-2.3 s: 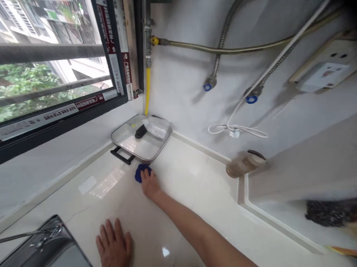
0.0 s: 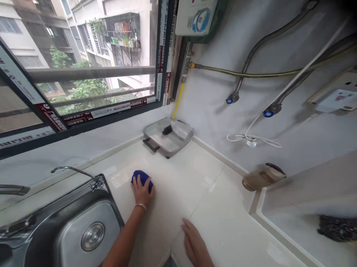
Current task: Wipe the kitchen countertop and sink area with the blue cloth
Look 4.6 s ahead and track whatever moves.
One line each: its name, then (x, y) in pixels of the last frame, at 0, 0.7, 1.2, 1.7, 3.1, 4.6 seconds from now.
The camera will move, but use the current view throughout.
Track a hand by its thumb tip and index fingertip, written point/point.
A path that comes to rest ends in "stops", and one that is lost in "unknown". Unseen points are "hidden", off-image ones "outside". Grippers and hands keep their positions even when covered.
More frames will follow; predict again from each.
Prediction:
blue cloth: (142, 180) (108, 161) (125, 152) (141, 144) (222, 228) (236, 211)
left hand: (151, 185)/(149, 178) (119, 161)/(113, 157) (135, 154)/(130, 149) (148, 150)/(145, 145) (202, 242)/(212, 227) (187, 205)/(182, 191)

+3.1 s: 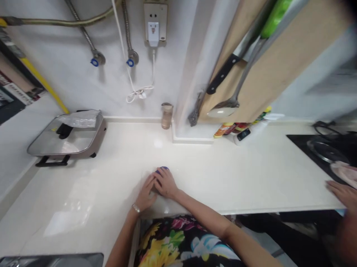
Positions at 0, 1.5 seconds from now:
blue cloth: (162, 173) (165, 154)
left hand: (156, 194)/(157, 178) (132, 184)/(124, 177)
right hand: (156, 183)/(154, 174) (156, 162)/(158, 152)

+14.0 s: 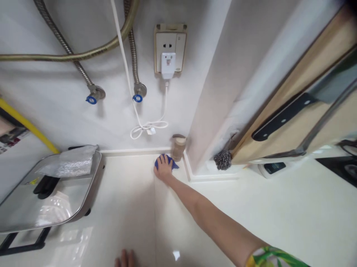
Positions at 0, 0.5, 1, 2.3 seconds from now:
blue cloth: (166, 162) (181, 193) (185, 205) (124, 222)
right hand: (156, 167)/(158, 159) (169, 203)/(169, 187) (174, 219)/(172, 201) (116, 254)/(107, 236)

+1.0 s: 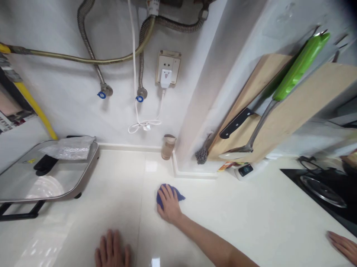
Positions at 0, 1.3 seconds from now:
blue cloth: (169, 195) (114, 204)
right hand: (159, 207)/(158, 191) (104, 229)/(98, 214)

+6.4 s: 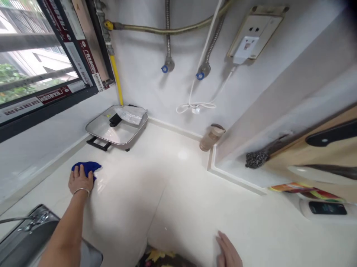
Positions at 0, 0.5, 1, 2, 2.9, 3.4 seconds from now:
blue cloth: (86, 170) (134, 193) (211, 214) (127, 184) (238, 238) (237, 238)
left hand: (91, 171)/(80, 166) (137, 203)/(135, 187) (212, 228)/(219, 211) (132, 193)/(125, 178) (235, 254)/(246, 240) (168, 195)/(165, 182)
right hand: (220, 254)/(217, 238) (222, 254)/(218, 236) (224, 253)/(219, 235) outside/(255, 262) outside/(264, 263) (229, 235)/(236, 222)

